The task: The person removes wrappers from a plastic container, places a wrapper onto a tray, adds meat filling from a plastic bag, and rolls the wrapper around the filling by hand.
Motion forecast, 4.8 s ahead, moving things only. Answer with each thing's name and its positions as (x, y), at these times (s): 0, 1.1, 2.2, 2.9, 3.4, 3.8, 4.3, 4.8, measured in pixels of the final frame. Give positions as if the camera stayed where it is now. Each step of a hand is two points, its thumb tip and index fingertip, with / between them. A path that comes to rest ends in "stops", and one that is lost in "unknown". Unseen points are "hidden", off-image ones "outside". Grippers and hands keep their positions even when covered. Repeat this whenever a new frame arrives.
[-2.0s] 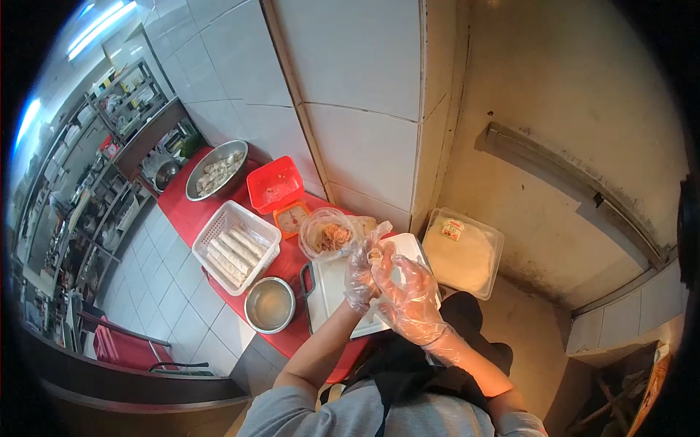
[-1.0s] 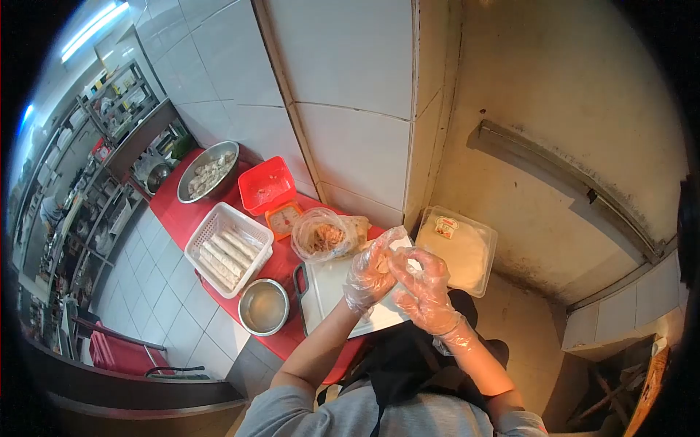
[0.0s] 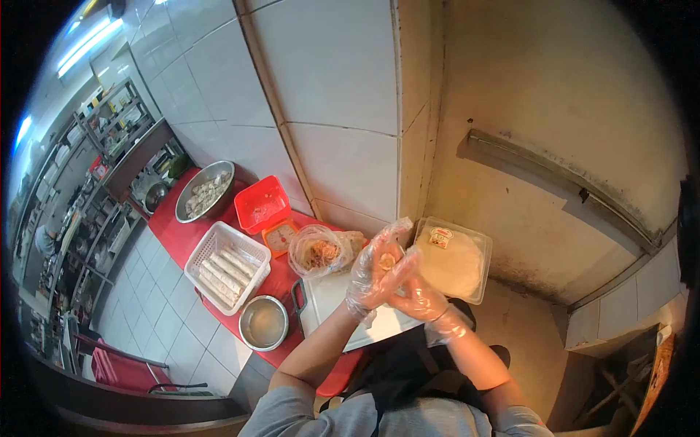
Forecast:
filled spring roll: (392, 269) (417, 303) (411, 282) (408, 275) (418, 311) (411, 302) (371, 300) (362, 292)
left hand: (402, 263)/(387, 226) (392, 266)/(393, 249) (386, 273)/(388, 259) (378, 252)/(379, 240) (386, 276)/(385, 262) (389, 281)/(388, 250) (348, 317)/(334, 282) (341, 307)/(326, 284)
right hand: (389, 289)/(392, 249) (401, 271)/(389, 268) (396, 277)/(406, 250) (395, 279)/(400, 255) (409, 280)/(392, 292) (399, 281)/(389, 279) (432, 252)/(437, 245) (392, 284)/(385, 269)

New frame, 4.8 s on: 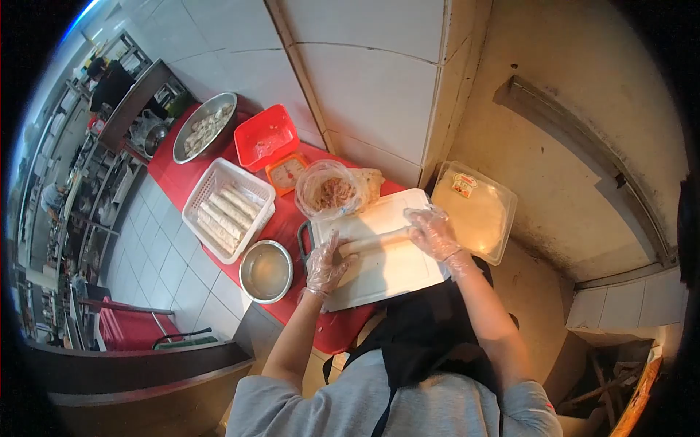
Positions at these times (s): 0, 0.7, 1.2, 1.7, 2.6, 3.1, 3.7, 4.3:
filled spring roll: (378, 241) (390, 238) (344, 268) (232, 198) (245, 192) stops
clear plastic container lid with label: (474, 210) (474, 210) (474, 210) (474, 210) (474, 210) (489, 206) (563, 319) (554, 298)
thin round wrapper sheet: hidden hidden hidden hidden hidden (506, 198) (470, 210) (471, 210)
left hand: (352, 257)/(338, 229) (373, 251)/(372, 229) (340, 276)/(355, 253) (239, 190)/(238, 191) (280, 190)/(268, 183) (471, 190)/(466, 186) (477, 227)/(475, 222) (477, 223)/(472, 217)
right hand: (412, 235)/(405, 217) (476, 234)/(482, 208) (548, 265)/(558, 253) (540, 273)/(549, 260) (529, 255)/(531, 253) (521, 241)/(518, 246) (560, 369)/(557, 365) (556, 350)/(554, 348)

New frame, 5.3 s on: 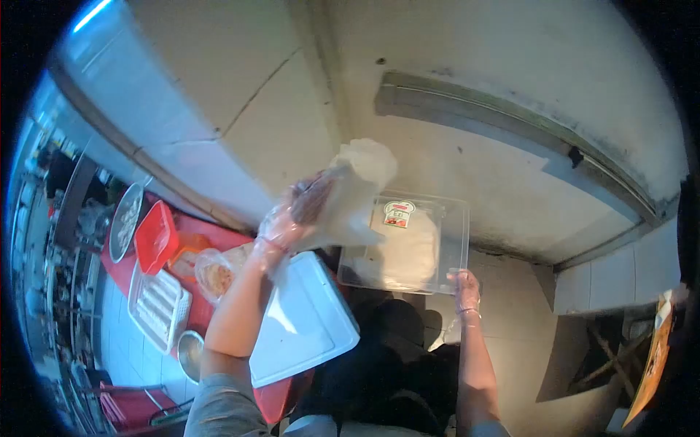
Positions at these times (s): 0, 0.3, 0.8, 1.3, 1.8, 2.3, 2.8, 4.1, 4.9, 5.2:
thin round wrapper sheet: (348, 197) (305, 321) (282, 326) (271, 334) (282, 327) stops
portion of meat filling: hidden hidden hidden hidden hidden (249, 275) (231, 281) (157, 238) stops
left hand: (326, 197)/(325, 181) (273, 274)/(285, 271) (253, 325)/(252, 305) (226, 313)/(222, 299) (254, 279)/(254, 274) (261, 273)/(255, 262) (220, 278)/(225, 263) (170, 236)/(168, 235) (250, 284)/(250, 278) (197, 270)/(201, 270)
right hand: (460, 272)/(456, 272) (452, 263)/(459, 259) (315, 296)/(314, 265) (285, 307)/(267, 283) (273, 303)/(262, 279) (258, 264)/(259, 264) (240, 282)/(225, 273) (507, 333)/(505, 321) (531, 353)/(533, 338) (540, 349)/(543, 337)

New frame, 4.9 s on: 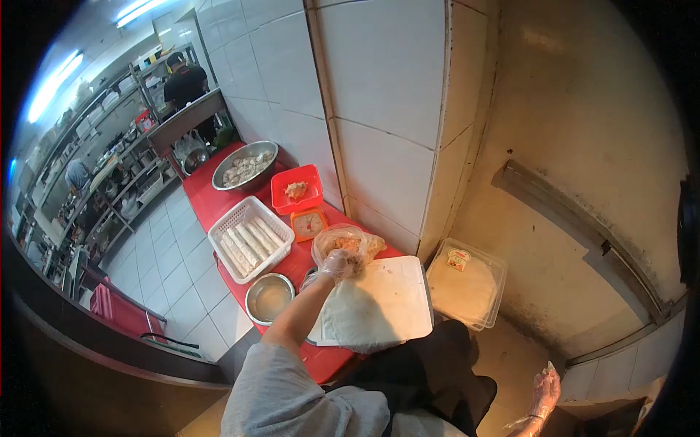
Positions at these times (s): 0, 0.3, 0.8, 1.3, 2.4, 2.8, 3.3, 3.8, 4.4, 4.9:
portion of meat filling: (295, 191) (295, 191) (295, 191) (295, 191) (291, 176) (392, 283) (378, 311) (372, 315) (368, 321) (360, 322)
left hand: (352, 264)/(353, 260) (341, 226)/(341, 228) (294, 172)/(292, 174) (296, 178)/(287, 163) (299, 168)/(296, 171) (381, 293)/(392, 269) (381, 320)/(382, 299) (370, 319)/(372, 316) (361, 326)/(361, 309) (352, 332)/(353, 314)
right hand: (547, 377)/(550, 368) (551, 385)/(554, 378) (549, 379)/(550, 370) (547, 377)/(551, 368) (541, 326)/(537, 320) (403, 278)/(394, 275) (384, 312)/(383, 306) (376, 321)/(376, 313) (372, 329)/(371, 318) (362, 327)/(363, 316)

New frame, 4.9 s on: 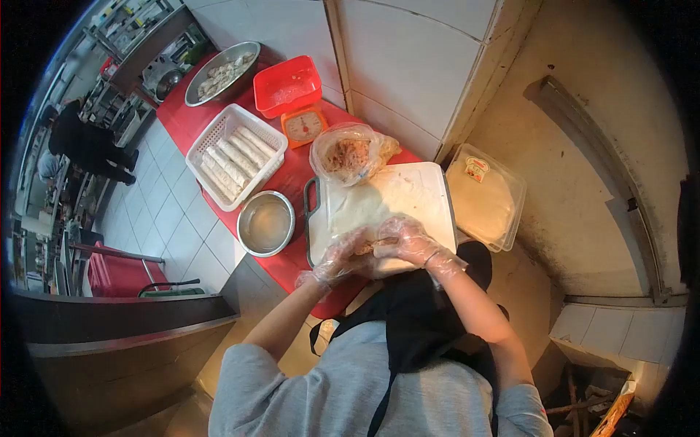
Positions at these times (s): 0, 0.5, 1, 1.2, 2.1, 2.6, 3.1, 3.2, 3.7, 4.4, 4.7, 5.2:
portion of meat filling: (374, 244) (360, 250) (360, 250) (359, 251) (354, 249) (360, 250) (370, 248) (371, 248) (380, 246) (390, 247) stops
left hand: (366, 257)/(366, 235) (358, 262)/(357, 238) (356, 261)/(353, 241) (355, 257)/(356, 242) (339, 257)/(338, 245) (352, 255)/(357, 245) (361, 254)/(368, 242) (363, 251)/(368, 238) (374, 256)/(377, 242) (380, 254)/(380, 239) (386, 252)/(389, 243) (391, 247)/(397, 239)
right hand: (379, 252)/(379, 238) (368, 253)/(371, 239) (362, 251)/(366, 241) (364, 253)/(366, 243) (364, 255)/(366, 244) (369, 253)/(371, 240) (383, 254)/(382, 240) (383, 256)/(382, 241) (386, 254)/(383, 240) (401, 255)/(400, 240) (401, 252)/(397, 237) (413, 253)/(408, 239)

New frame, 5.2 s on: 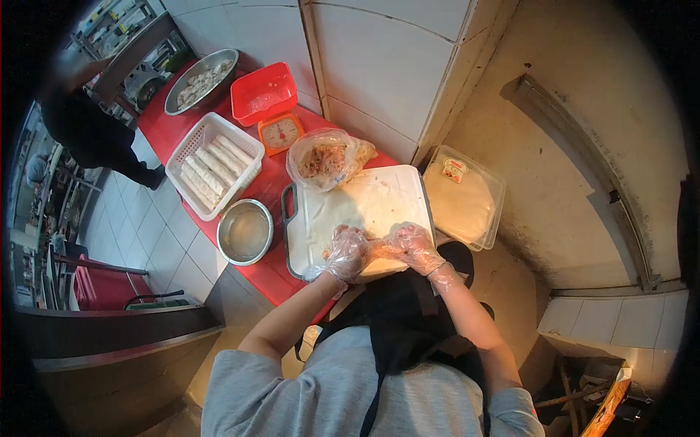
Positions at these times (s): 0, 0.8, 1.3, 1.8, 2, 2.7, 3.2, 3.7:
portion of meat filling: (374, 249) (380, 250) (380, 250) (354, 252) (350, 254) (347, 255) (353, 252) (357, 254)
left hand: (369, 251)/(376, 243) (392, 254)/(392, 249) (371, 258)/(373, 236) (338, 262)/(336, 229) (333, 264)/(330, 229) (325, 264)/(324, 243) (339, 262)/(343, 246) (346, 258)/(352, 247)
right hand: (392, 255)/(386, 242) (401, 254)/(394, 241) (406, 258)/(404, 234) (360, 260)/(359, 249) (348, 260)/(348, 247) (346, 261)/(349, 249) (364, 256)/(366, 245) (362, 255)/(361, 243)

